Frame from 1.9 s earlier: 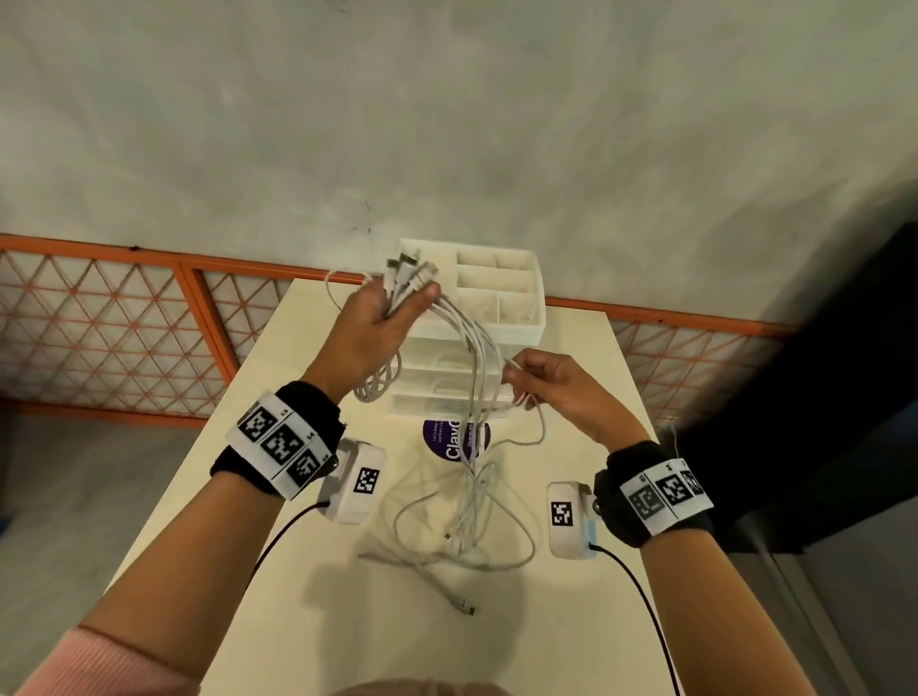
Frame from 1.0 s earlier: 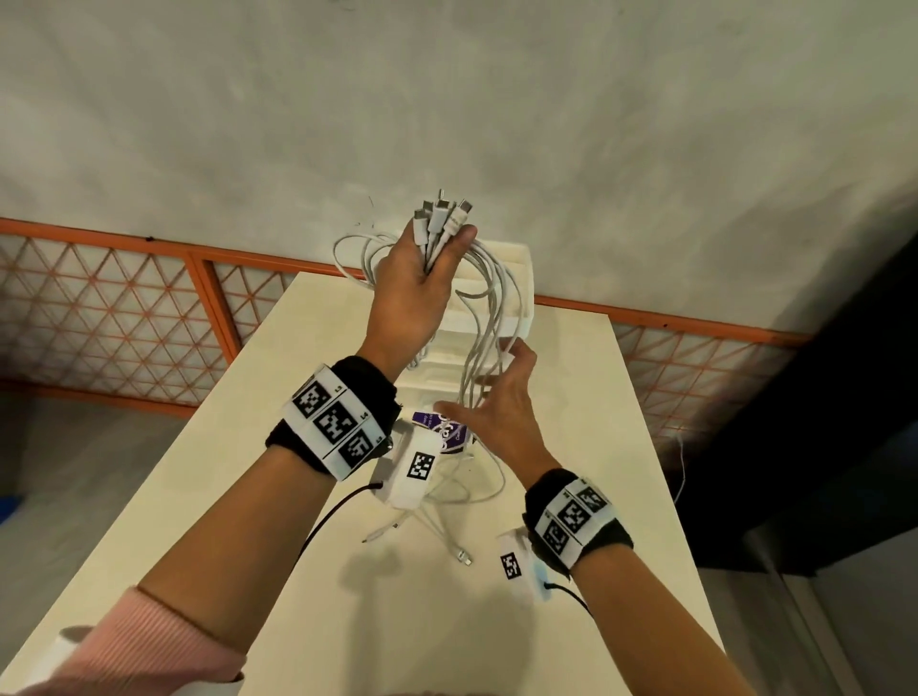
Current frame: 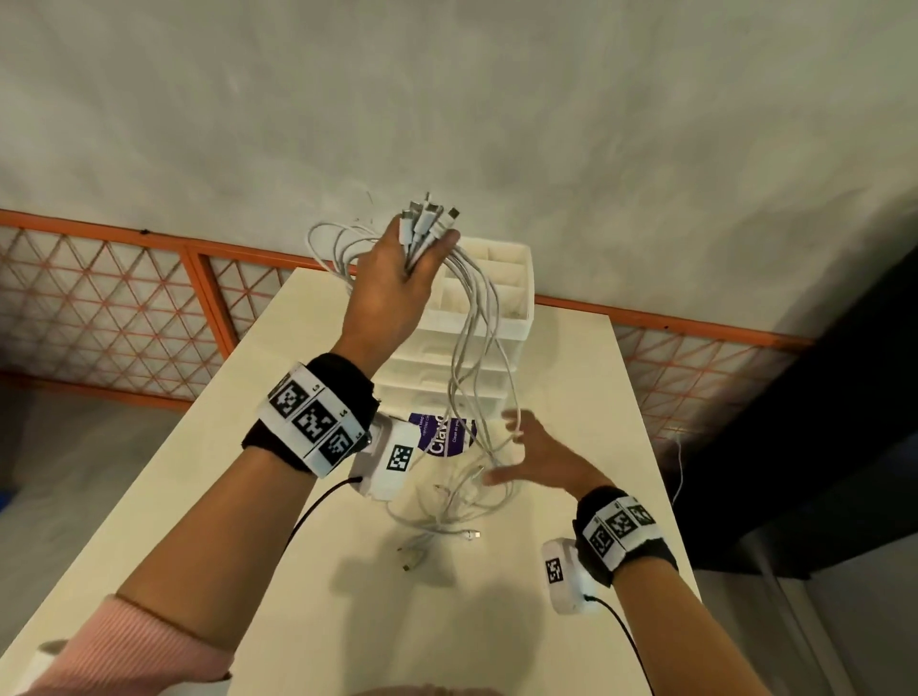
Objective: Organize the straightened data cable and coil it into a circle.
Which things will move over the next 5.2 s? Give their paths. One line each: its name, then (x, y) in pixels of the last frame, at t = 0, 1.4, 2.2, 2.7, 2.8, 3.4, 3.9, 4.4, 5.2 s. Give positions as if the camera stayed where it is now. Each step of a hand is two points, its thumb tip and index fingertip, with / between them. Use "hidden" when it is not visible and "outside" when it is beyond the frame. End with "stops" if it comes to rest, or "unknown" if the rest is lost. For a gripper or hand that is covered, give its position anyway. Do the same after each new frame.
bundle of white data cables: (473, 330) (478, 390) (460, 359) (476, 437) (475, 470) (410, 379) (436, 425) (442, 354) (416, 392)
left hand: (449, 232)/(437, 230) (481, 427)/(473, 390) (399, 312)/(374, 323) (443, 408)/(425, 386) (451, 398)/(438, 371) (373, 277)/(372, 316) (409, 345)/(444, 400) (378, 320)/(368, 366) (424, 346)/(423, 375)
right hand: (484, 480)/(499, 422) (476, 399)/(490, 402) (536, 477)/(561, 480) (577, 503)/(562, 472) (581, 471)/(563, 453) (397, 395)/(411, 424) (421, 353)/(464, 388) (462, 359)/(470, 411) (430, 375)/(415, 414)

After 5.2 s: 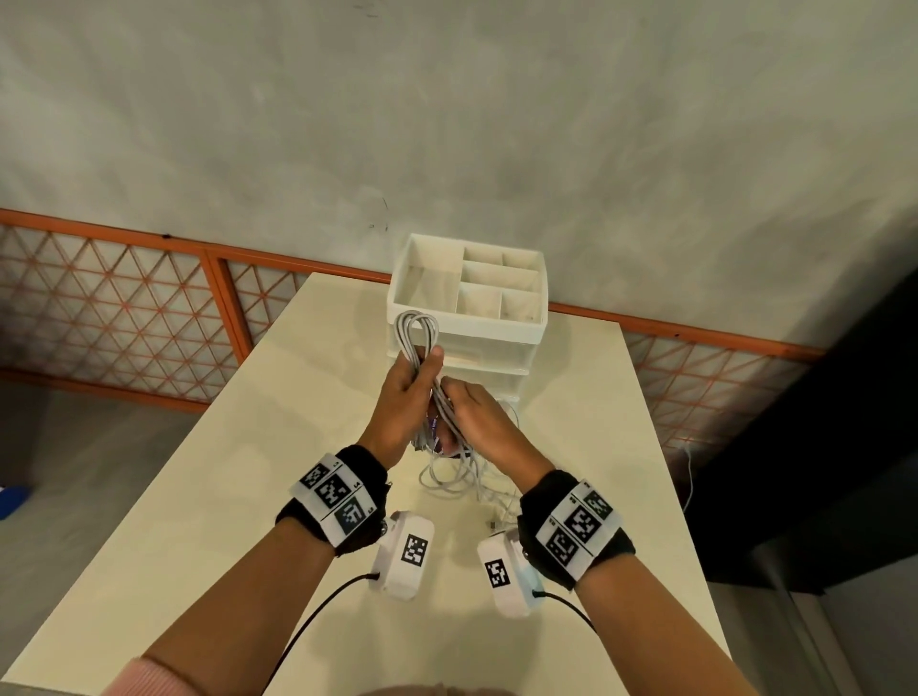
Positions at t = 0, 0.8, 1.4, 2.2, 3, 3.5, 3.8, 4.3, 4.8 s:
bundle of white data cables: (435, 390) (447, 410) (458, 421) (406, 362) (400, 373) (456, 368) (459, 380) (457, 402) (468, 413)
left hand: (444, 346)/(442, 374) (478, 378)/(467, 409) (486, 390)/(483, 428) (381, 287)/(403, 320) (393, 294)/(399, 331) (477, 325)/(479, 375) (481, 343)/(496, 386) (482, 368)/(469, 418) (465, 342)/(489, 434)
right hand: (448, 374)/(433, 412) (464, 339)/(466, 336) (464, 322)/(460, 330) (437, 404)/(443, 451) (461, 425)/(451, 457) (468, 404)/(488, 379) (463, 412)/(477, 359) (489, 408)/(509, 420) (479, 373)/(481, 377)

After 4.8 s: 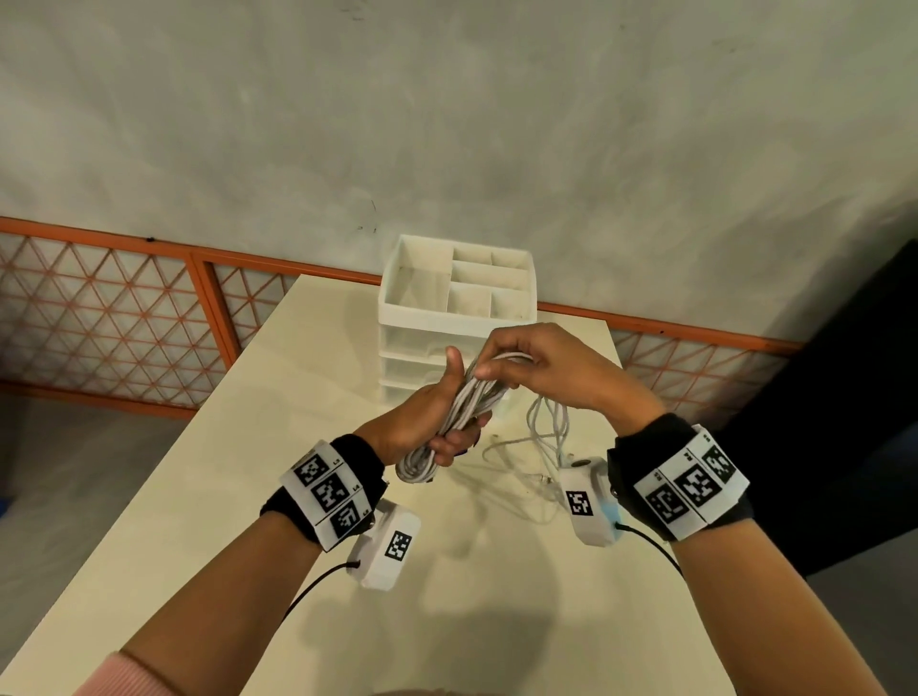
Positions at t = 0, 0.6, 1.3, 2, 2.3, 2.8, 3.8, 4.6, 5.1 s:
bundle of white data cables: (462, 409) (490, 412) (453, 378) (446, 392) (428, 386) (450, 409) (422, 361) (419, 371) (421, 369)
left hand: (458, 339)/(482, 429) (490, 365)/(484, 445) (474, 376)/(439, 420) (474, 357)/(471, 394) (455, 349)/(451, 372) (482, 385)/(483, 401) (443, 323)/(452, 351) (409, 320)/(413, 331) (432, 310)/(429, 325)
right hand: (472, 369)/(473, 374) (495, 311)/(504, 296) (512, 329)/(530, 391) (478, 358)/(476, 376) (465, 379)/(444, 351) (468, 335)/(469, 329) (467, 397)/(473, 416) (445, 428)/(431, 376) (491, 424)/(472, 406)

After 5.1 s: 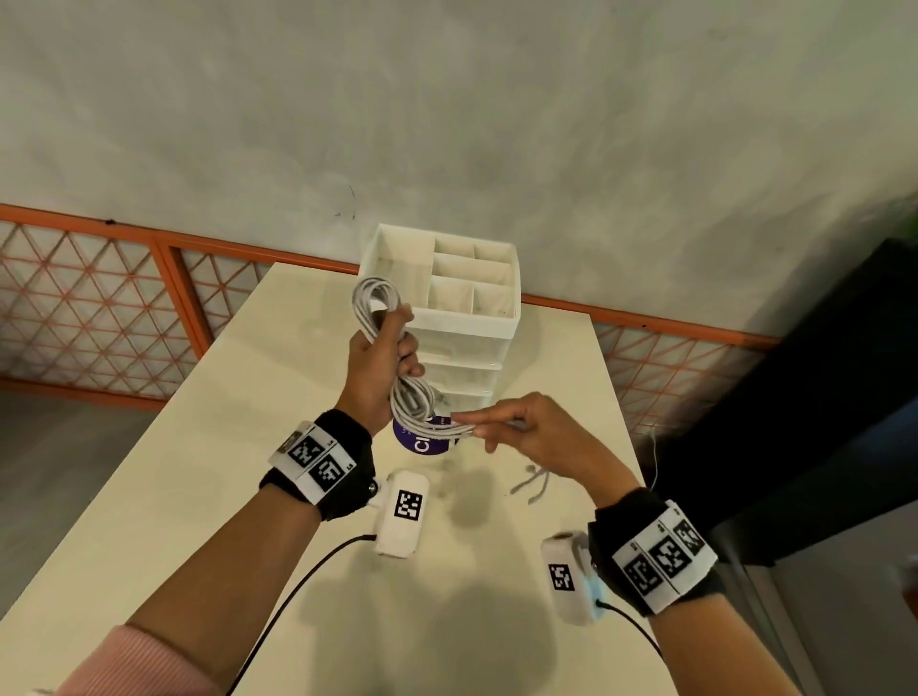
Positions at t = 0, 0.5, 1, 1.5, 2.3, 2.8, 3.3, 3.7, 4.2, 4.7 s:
bundle of white data cables: (399, 370) (450, 376) (456, 407) (445, 413) (450, 424) (457, 445) (455, 419) (455, 406) (452, 421) (458, 420)
left hand: (411, 308)/(408, 324) (477, 335)/(484, 368) (493, 367)/(496, 416) (485, 390)/(466, 424) (473, 354)/(489, 429) (502, 421)/(487, 448) (472, 372)/(478, 412) (462, 360)/(474, 398) (462, 367)/(472, 384) (475, 374)/(490, 401)
right hand: (473, 429)/(453, 409) (473, 397)/(489, 376) (462, 421)/(493, 371) (499, 420)/(520, 445) (469, 348)/(488, 328) (472, 348)/(506, 367) (507, 367)/(513, 371) (488, 383)/(485, 352) (472, 400)/(488, 372) (445, 400)/(468, 382)

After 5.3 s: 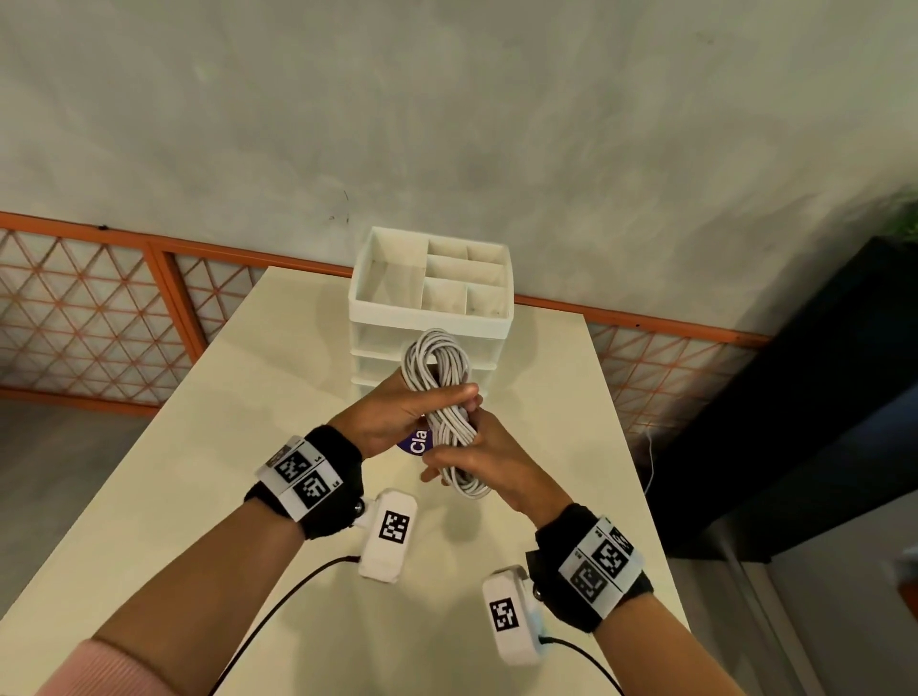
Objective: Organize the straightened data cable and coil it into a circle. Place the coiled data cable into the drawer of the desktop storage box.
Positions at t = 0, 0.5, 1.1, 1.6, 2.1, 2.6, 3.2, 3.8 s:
bundle of white data cables: (446, 412) (441, 413) (447, 439) (455, 442) (458, 439) (478, 418) (428, 389) (435, 380)
translucent plastic drawer: (394, 373) (394, 373) (394, 373) (394, 373) (423, 357) (417, 373) (399, 386) (391, 378)
left hand: (476, 390)/(475, 395) (451, 360)/(463, 336) (451, 367)/(446, 382) (447, 359)/(433, 385) (428, 370)/(445, 386) (401, 385)/(422, 402) (400, 406)/(421, 418) (401, 405)/(422, 416)
right hand: (422, 460)/(422, 434) (433, 451)/(437, 445) (441, 473)/(451, 474) (428, 465)/(443, 452) (444, 450)/(454, 453) (461, 433)/(471, 437) (416, 408)/(425, 408) (418, 388)/(452, 385)

